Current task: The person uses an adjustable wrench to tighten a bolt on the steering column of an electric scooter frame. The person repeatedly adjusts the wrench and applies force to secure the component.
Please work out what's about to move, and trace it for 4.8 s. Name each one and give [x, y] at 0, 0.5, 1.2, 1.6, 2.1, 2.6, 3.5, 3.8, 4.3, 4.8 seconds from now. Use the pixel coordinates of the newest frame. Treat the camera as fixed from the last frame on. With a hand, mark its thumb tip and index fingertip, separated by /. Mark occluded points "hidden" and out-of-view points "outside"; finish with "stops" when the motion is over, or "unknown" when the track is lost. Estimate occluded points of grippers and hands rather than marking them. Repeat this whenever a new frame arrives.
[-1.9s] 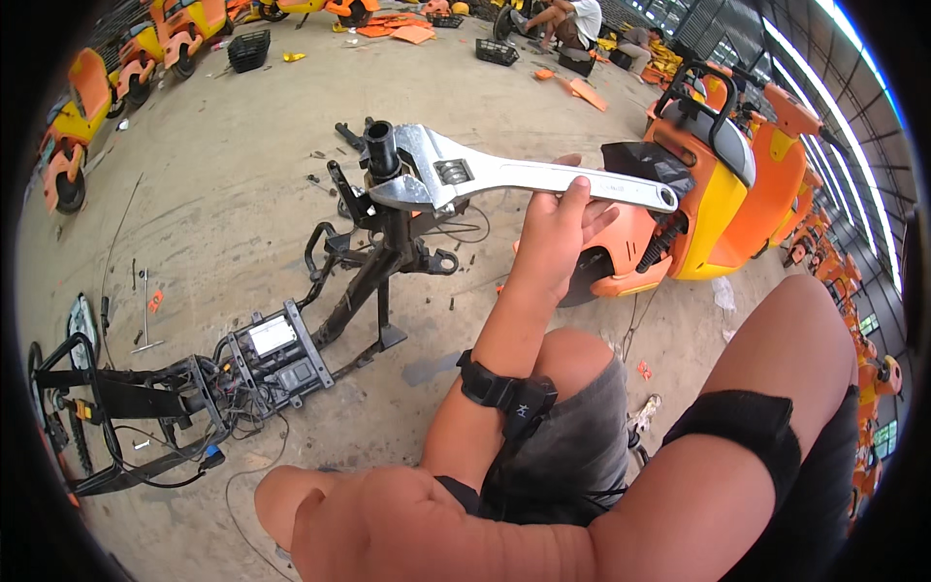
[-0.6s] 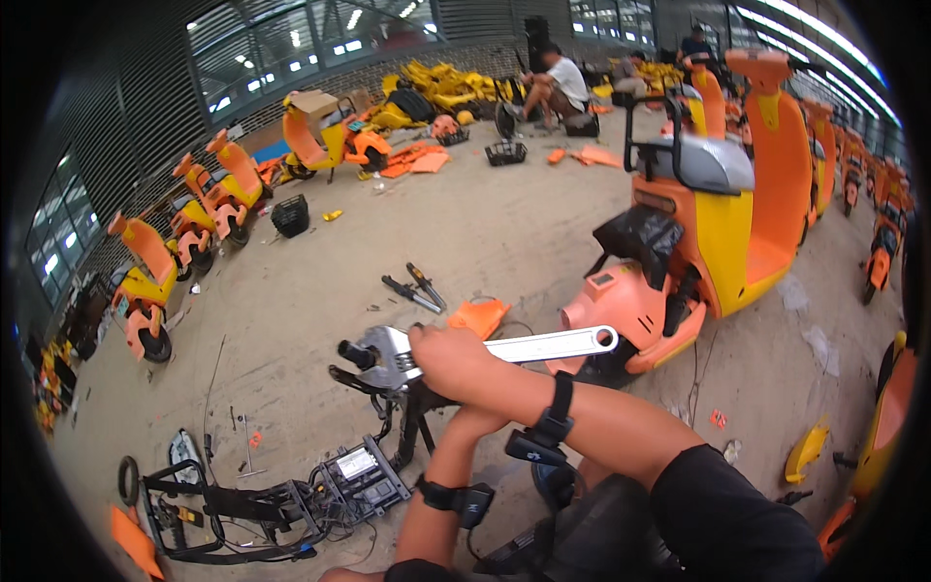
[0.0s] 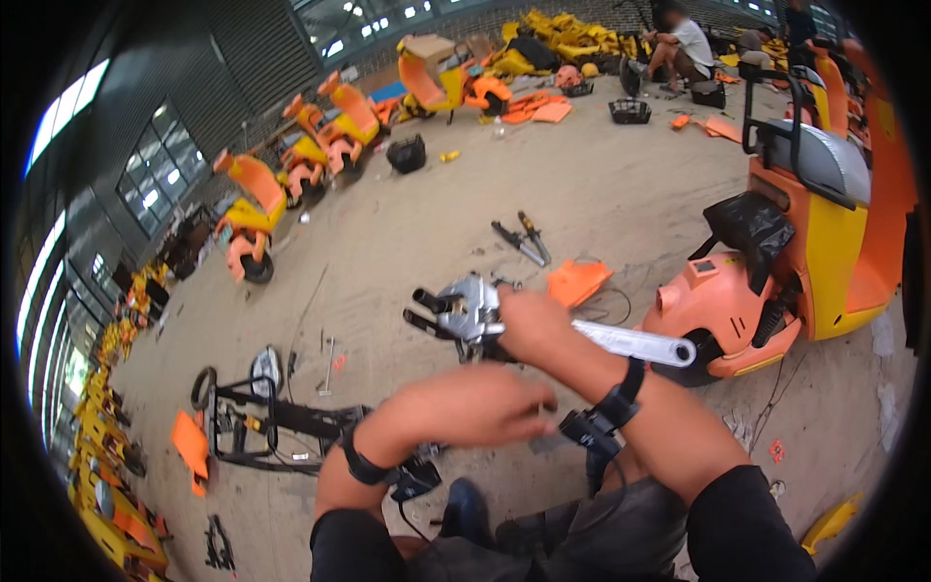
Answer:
silver adjustable wrench: [575, 330] [542, 299] [601, 218] [607, 249] [601, 258] [605, 243] [610, 250] [554, 274] [531, 305] [510, 303]
left hand: [551, 424]/[544, 407] [380, 224]/[384, 231] [502, 387]/[485, 383] [533, 413]/[522, 409] [564, 505]/[560, 495] [560, 512]/[560, 499] [421, 241]/[426, 284] [380, 221]/[388, 251] [396, 227]/[397, 251] [404, 234]/[403, 250]
right hand: [512, 328]/[513, 302] [536, 319]/[547, 276] [591, 233]/[599, 209] [599, 257]/[606, 236] [586, 262]/[590, 235] [590, 256]/[597, 240] [582, 252]/[600, 230] [555, 264]/[547, 249] [527, 302]/[527, 272] [498, 301]/[502, 272]

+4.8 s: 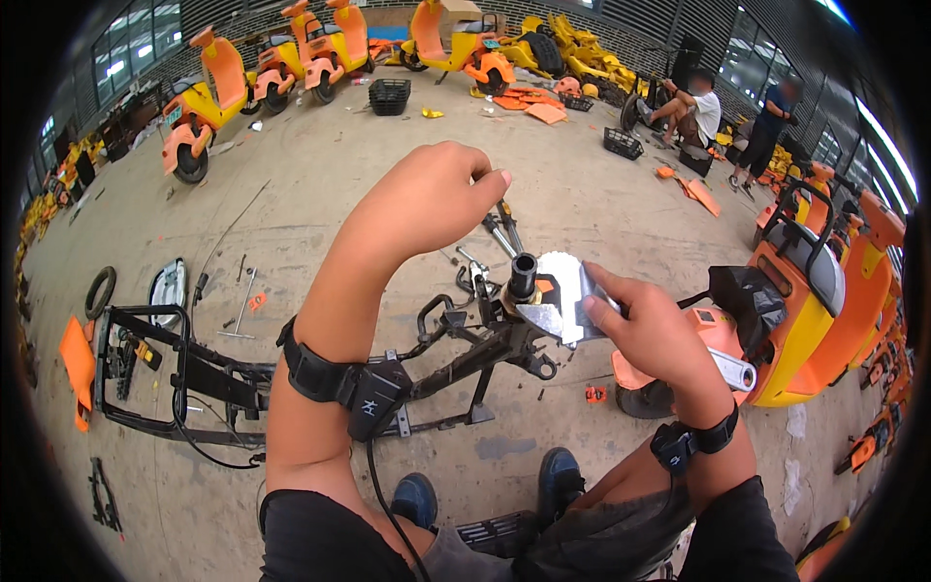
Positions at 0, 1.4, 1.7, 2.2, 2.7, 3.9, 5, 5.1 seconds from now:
silver adjustable wrench: [594, 308] [581, 312] [595, 321] [634, 343] [622, 318] [643, 298] [617, 288] [613, 285]
left hand: [505, 177]/[475, 196] [654, 434]/[645, 446] [723, 383]/[731, 360] [779, 404]/[783, 372] [756, 346]/[759, 322] [765, 306]/[765, 289] [629, 333]/[630, 345] [611, 338]/[612, 353]
right hand: [588, 303]/[585, 269] [570, 302]/[602, 312] [576, 306]/[614, 328] [589, 307]/[605, 345] [586, 295]/[610, 326] [617, 339]/[615, 285] [633, 289]/[602, 251] [632, 284]/[600, 248]

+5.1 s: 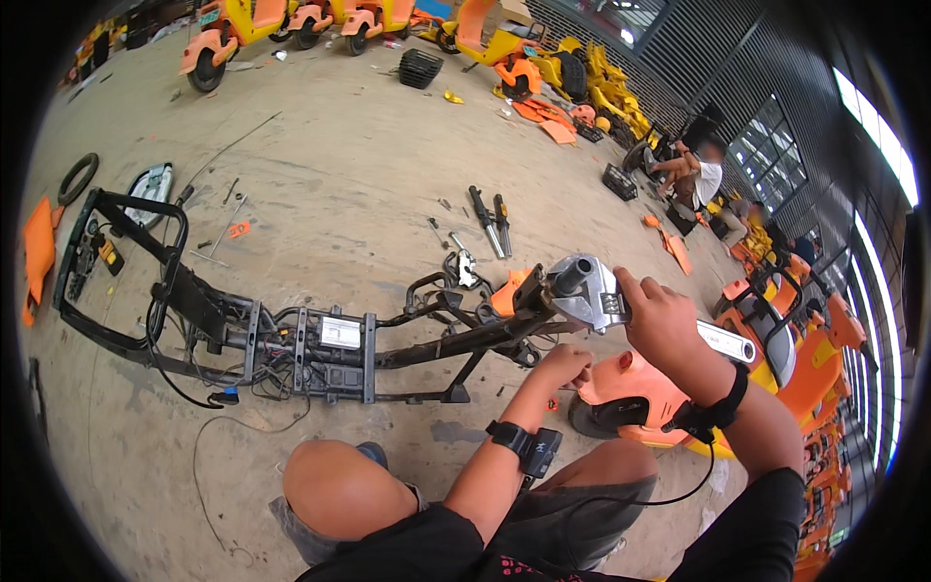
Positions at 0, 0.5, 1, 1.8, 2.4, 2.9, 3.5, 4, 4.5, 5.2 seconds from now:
silver adjustable wrench: [623, 307] [627, 306] [628, 304] [622, 303] [624, 305] [625, 310] [628, 308] [645, 313] [643, 309] [637, 301]
left hand: [592, 354]/[589, 367] [460, 293]/[474, 306] [500, 309]/[499, 324] [501, 301]/[501, 316] [494, 308]/[497, 325] [496, 308]/[499, 326] [497, 308]/[499, 324] [502, 311]/[502, 329] [493, 308]/[496, 327] [495, 303]/[497, 315]
right hand: [637, 310]/[622, 273] [638, 312]/[639, 304] [638, 311]/[641, 304] [631, 313]/[634, 303] [626, 323]/[634, 308] [626, 335]/[639, 318] [640, 314]/[637, 303] [702, 328]/[702, 325] [700, 332]/[705, 324] [699, 325]/[704, 313]

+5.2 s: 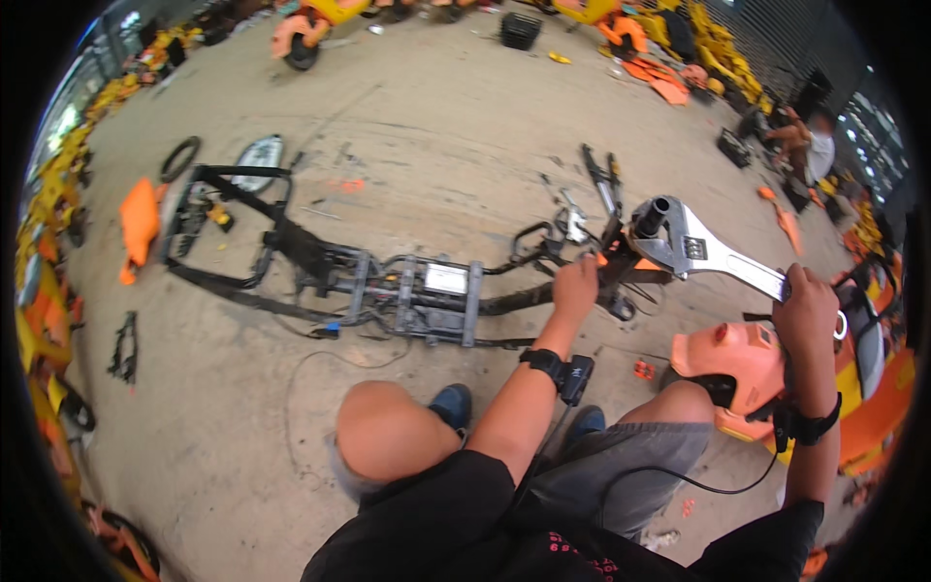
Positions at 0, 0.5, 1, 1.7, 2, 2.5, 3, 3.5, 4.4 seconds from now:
silver adjustable wrench: [727, 260] [710, 244] [717, 270] [710, 297] [726, 279] [727, 272] [732, 266] [734, 272] [739, 290]
right hand: [787, 295]/[793, 282] [781, 279]/[785, 271] [776, 314]/[783, 307] [758, 364]/[767, 363] [775, 329]/[784, 317] [775, 318]/[781, 305] [777, 309]/[782, 294] [774, 318]/[782, 303] [791, 355]/[799, 334]

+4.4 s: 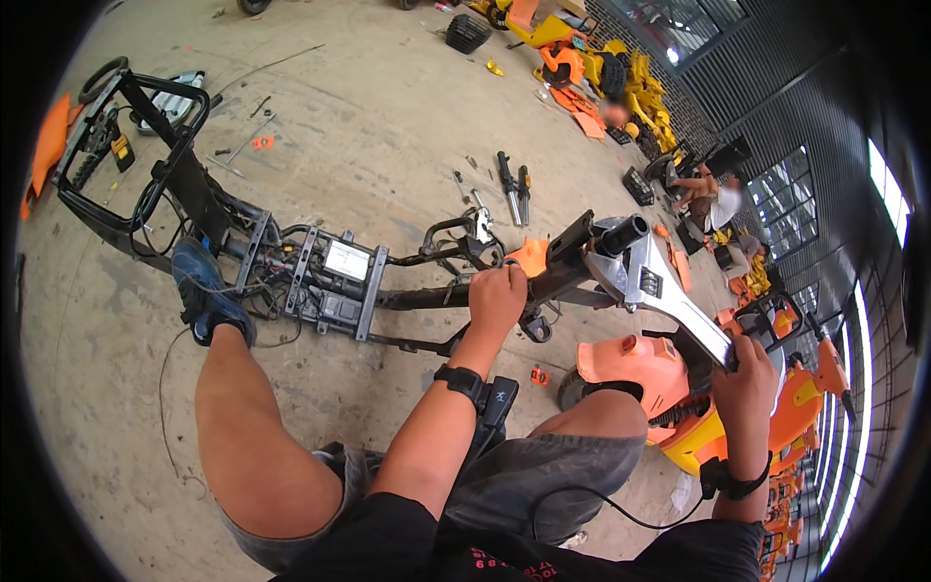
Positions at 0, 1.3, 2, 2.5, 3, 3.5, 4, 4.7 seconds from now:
silver adjustable wrench: [676, 303] [671, 315] [657, 313] [645, 301] [643, 296] [649, 309] [703, 378] [599, 404]
black scooter frame: [342, 285] [338, 286] [353, 283] [362, 284] [365, 280] [359, 282] [375, 287] [388, 289]
left hand: [514, 267]/[515, 279] [513, 268]/[511, 286] [506, 270]/[512, 282] [512, 268]/[514, 280] [511, 267]/[514, 277] [506, 273]/[510, 283] [501, 268]/[500, 279] [473, 265]/[488, 270]
right hand: [724, 361]/[733, 342] [715, 367]/[724, 357] [697, 355]/[705, 348] [676, 341]/[686, 336] [648, 311]/[655, 304] [648, 359]/[648, 375] [695, 427]/[664, 443] [614, 415]/[565, 439]

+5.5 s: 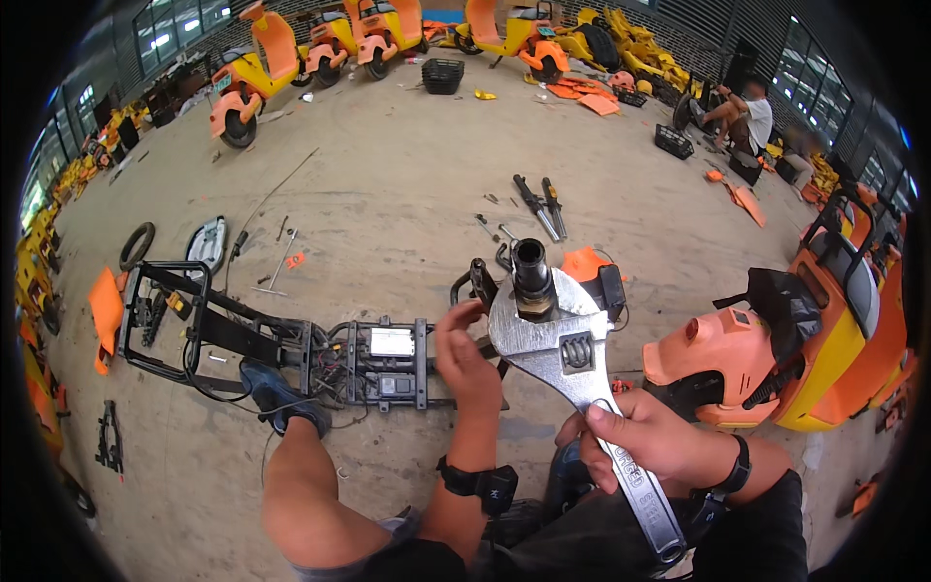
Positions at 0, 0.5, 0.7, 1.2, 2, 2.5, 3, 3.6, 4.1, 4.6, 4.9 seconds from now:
silver adjustable wrench: [596, 403] [587, 406] [578, 409] [586, 407] [580, 408] [586, 406] [595, 402] [584, 406] stops
left hand: [468, 327]/[468, 306] [468, 324]/[502, 338] [465, 333]/[517, 333] [559, 358]/[575, 356] [566, 363]/[573, 348] [572, 345]/[584, 341] [580, 341]/[593, 342] [563, 336]/[578, 328] [571, 345]/[581, 329] [577, 347]/[585, 330] [558, 331]/[577, 328]
right hand: [588, 410]/[561, 446] [592, 389]/[555, 384] [589, 394]/[553, 395] [592, 391]/[560, 412] [590, 395]/[562, 413] [599, 391]/[566, 413] [609, 384]/[577, 407] [597, 392]/[561, 408] [597, 393]/[562, 406] [598, 388]/[569, 405] [594, 391]/[561, 412]

